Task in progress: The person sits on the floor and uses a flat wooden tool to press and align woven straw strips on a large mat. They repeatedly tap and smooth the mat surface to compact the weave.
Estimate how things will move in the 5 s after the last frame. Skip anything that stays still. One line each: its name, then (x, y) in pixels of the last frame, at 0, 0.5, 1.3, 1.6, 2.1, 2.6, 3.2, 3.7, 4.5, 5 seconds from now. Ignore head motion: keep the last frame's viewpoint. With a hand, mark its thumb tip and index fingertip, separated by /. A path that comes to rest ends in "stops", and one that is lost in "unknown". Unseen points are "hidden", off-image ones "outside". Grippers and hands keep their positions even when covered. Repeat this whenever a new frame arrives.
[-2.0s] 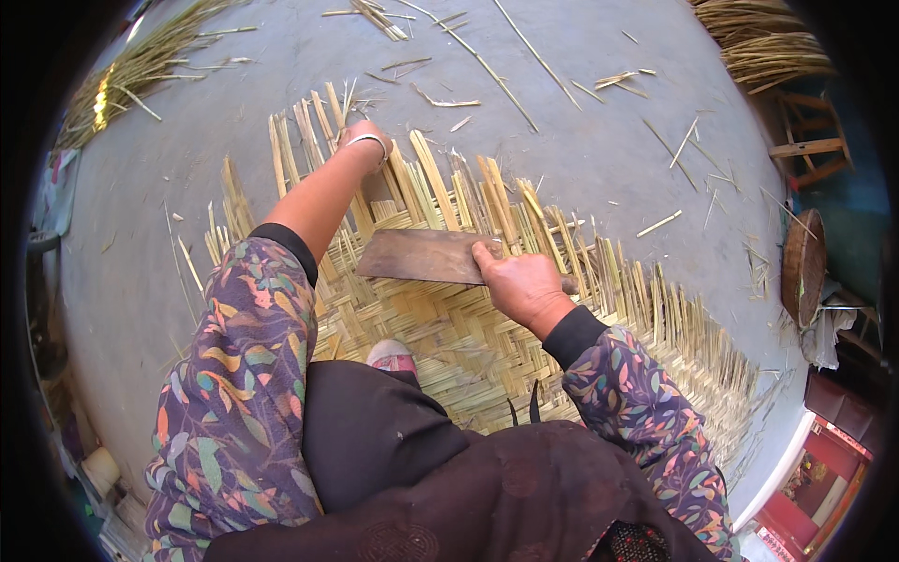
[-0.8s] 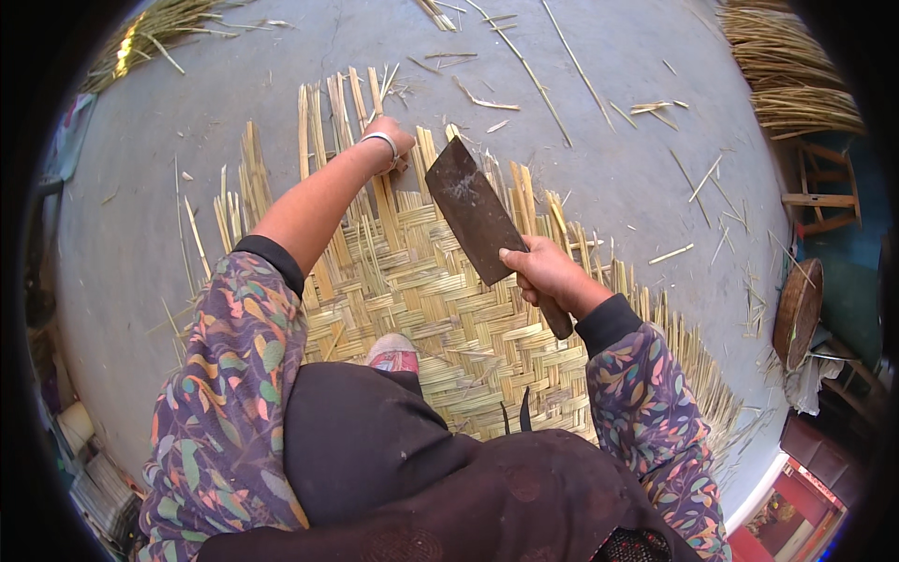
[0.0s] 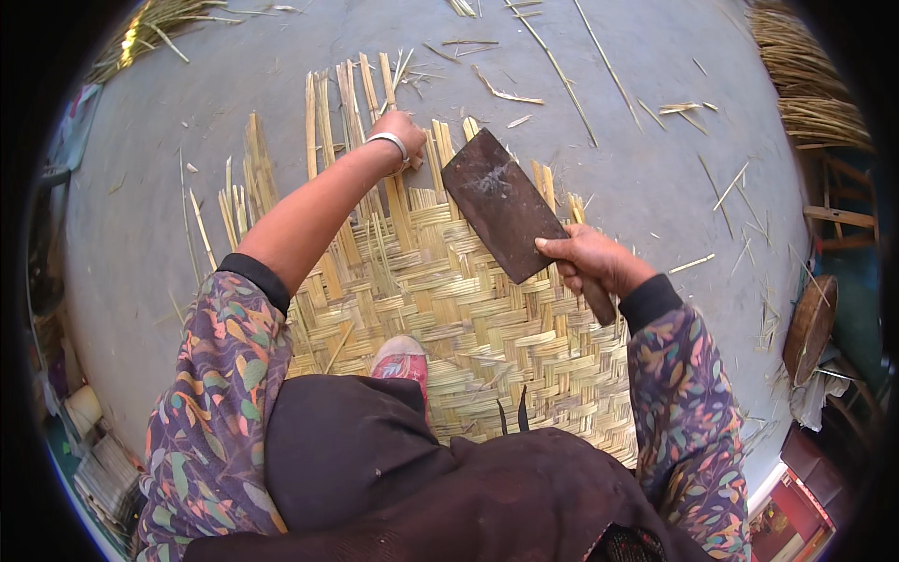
cleaver with wooden handle: (511, 211) (504, 195) (462, 215) (458, 205) (479, 283) (454, 263) (412, 206) (415, 193) (435, 255) (452, 266)
short flat straw strip: (441, 143) (434, 145) (441, 152) (535, 48) hidden hidden hidden hidden hidden hidden
bunch of long straw strip ends: (377, 87) (377, 87) (377, 87) (377, 87) (377, 87) (366, 84) (372, 65) (348, 80) hidden hidden
left hand: (418, 136)/(420, 145) (434, 137)/(425, 140) (450, 157)/(434, 157) (517, 55)/(514, 34) (372, 155)/(408, 145) (375, 156)/(378, 152) (384, 142)/(389, 141) (381, 151)/(379, 148) (343, 119)/(327, 112) (352, 187)/(330, 200)
right hand: (535, 244)/(549, 252) (534, 229)/(540, 230) (530, 239)/(527, 223) (527, 240)/(524, 226) (540, 313)/(523, 277) (529, 288)/(507, 260) (489, 229)/(465, 202) (479, 218)/(473, 187) (510, 283)/(496, 271) (523, 279)/(510, 275)

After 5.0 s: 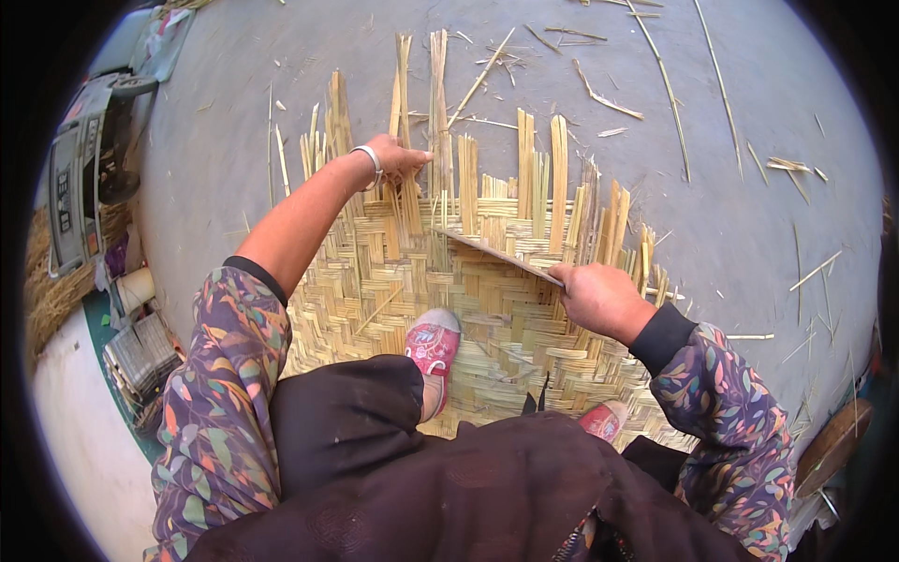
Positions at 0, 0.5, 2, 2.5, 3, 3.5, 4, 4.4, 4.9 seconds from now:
cleaver with wooden handle: (508, 260) (512, 243) (488, 348) (482, 344) (483, 348) (509, 323) (484, 289) (486, 287) (441, 279)
wide flat straw strip: hidden hidden (429, 313) (430, 310) (429, 311) (435, 302) (437, 295) (436, 300) (437, 306)
left hand: (431, 156)/(409, 163) (358, 209)/(356, 212) (413, 302)/(420, 299) (420, 301)/(424, 299) (425, 303)/(424, 309) (435, 305)/(432, 311) (440, 296)/(437, 316) (440, 307)/(436, 324) (435, 296)/(441, 306)
right hand: (572, 296)/(562, 286) (571, 275)/(565, 269) (512, 374)/(520, 371) (507, 372)/(523, 375) (513, 375)/(530, 377) (546, 359)/(564, 362) (529, 320)/(543, 313) (534, 315)/(545, 310) (480, 318)/(493, 307)

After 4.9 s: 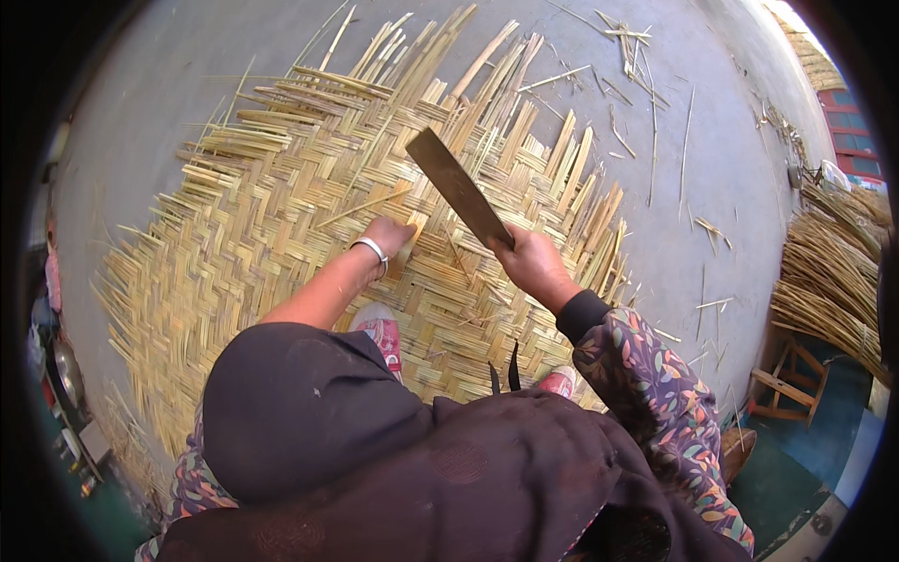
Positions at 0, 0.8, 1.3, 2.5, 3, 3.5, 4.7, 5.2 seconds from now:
cleaver with wooden handle: (464, 194) (403, 185) (410, 182) (485, 187) (486, 187) (489, 185) (489, 186) (479, 195)
right hand: (491, 241)/(497, 239) (433, 227)/(438, 225) (438, 229)/(443, 227) (504, 236)/(511, 235) stops

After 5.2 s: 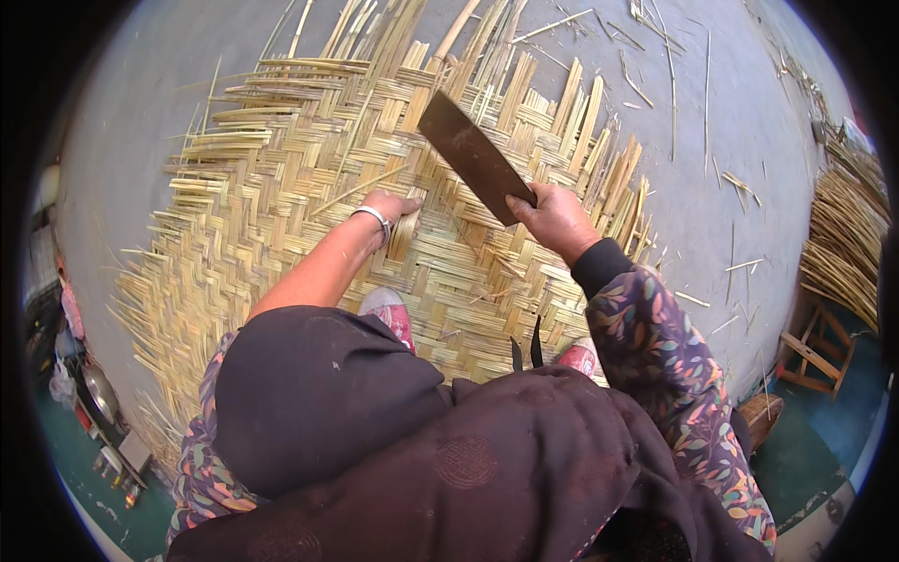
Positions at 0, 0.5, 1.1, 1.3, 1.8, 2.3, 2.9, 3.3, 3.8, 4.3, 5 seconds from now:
cleaver with wooden handle: (479, 162) (492, 173) (489, 179) (488, 178) (491, 181) (489, 183) (482, 178) (490, 180) (479, 173) (485, 167) (484, 146)
wide flat straw strip: (409, 221) (414, 212) (414, 206) (413, 203) (412, 211) stops
left hand: (420, 198)/(417, 209) (424, 192)/(417, 208) (420, 205)/(411, 214) (420, 206)/(406, 215) (409, 203)/(397, 209) (416, 198)/(413, 215) stops
right hand: (510, 200)/(522, 205) (529, 187)/(553, 202) (524, 201)/(545, 214) (522, 202)/(543, 212) (524, 207)/(548, 215) (520, 210)/(543, 215) (517, 204)/(543, 212) (525, 197)/(548, 207) (520, 176)/(545, 166) (526, 166)/(553, 164) (497, 126)/(547, 125)

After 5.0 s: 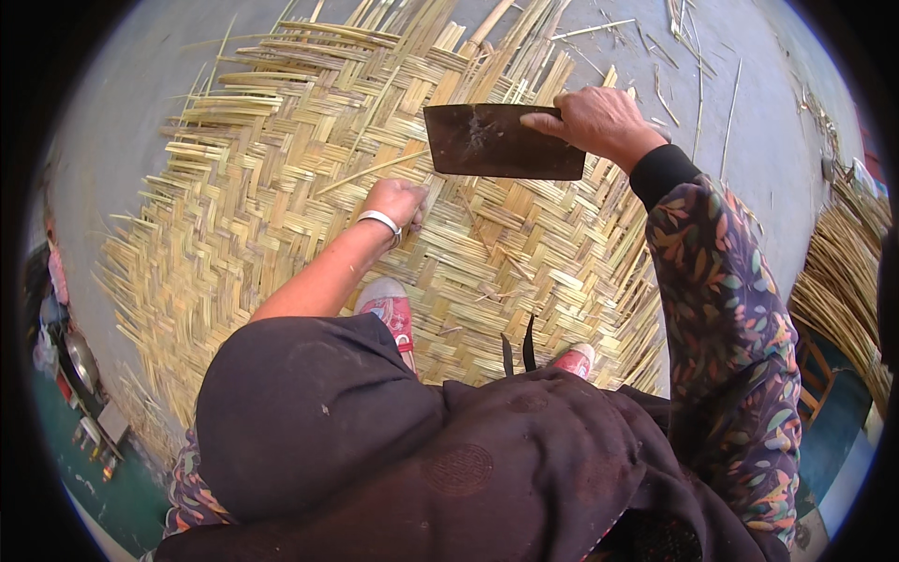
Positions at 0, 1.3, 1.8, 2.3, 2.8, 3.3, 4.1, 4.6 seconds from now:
cleaver with wooden handle: (510, 142) (527, 136) (541, 178) (532, 215) (453, 218) (456, 230) (497, 230) (499, 228)
left hand: (429, 187)/(423, 205) (417, 199)/(409, 210) (424, 202)/(410, 204) (415, 190)/(389, 193) (367, 168)/(351, 148) (366, 161)/(353, 150) (362, 145)/(354, 143) (341, 131)/(333, 130)
right hand: (529, 124)/(576, 129) (564, 120)/(587, 125) (583, 172)/(614, 187) (582, 244)/(588, 241) (511, 242)/(519, 235) (525, 255)/(533, 251) (552, 259)/(562, 252) (551, 257)/(563, 252)

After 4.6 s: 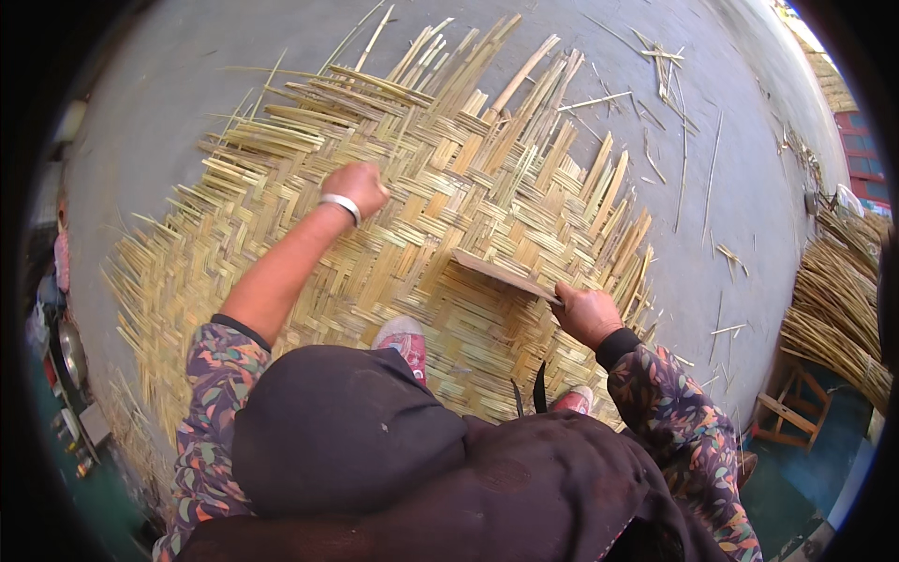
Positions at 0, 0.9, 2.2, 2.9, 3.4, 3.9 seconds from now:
cleaver with wooden handle: (507, 278) (522, 267) (511, 281) (452, 211) (438, 217) (438, 219)
left hand: (373, 178)/(364, 176) (365, 303)/(344, 268) (345, 203)/(333, 169) (364, 173)/(358, 139) (361, 189)/(353, 145) (353, 193)/(346, 151)
right hand: (553, 304)/(564, 299) (558, 296)/(571, 294) (573, 296)/(573, 288) (498, 248)/(509, 247) (471, 248)/(478, 248) (475, 241)/(482, 240)

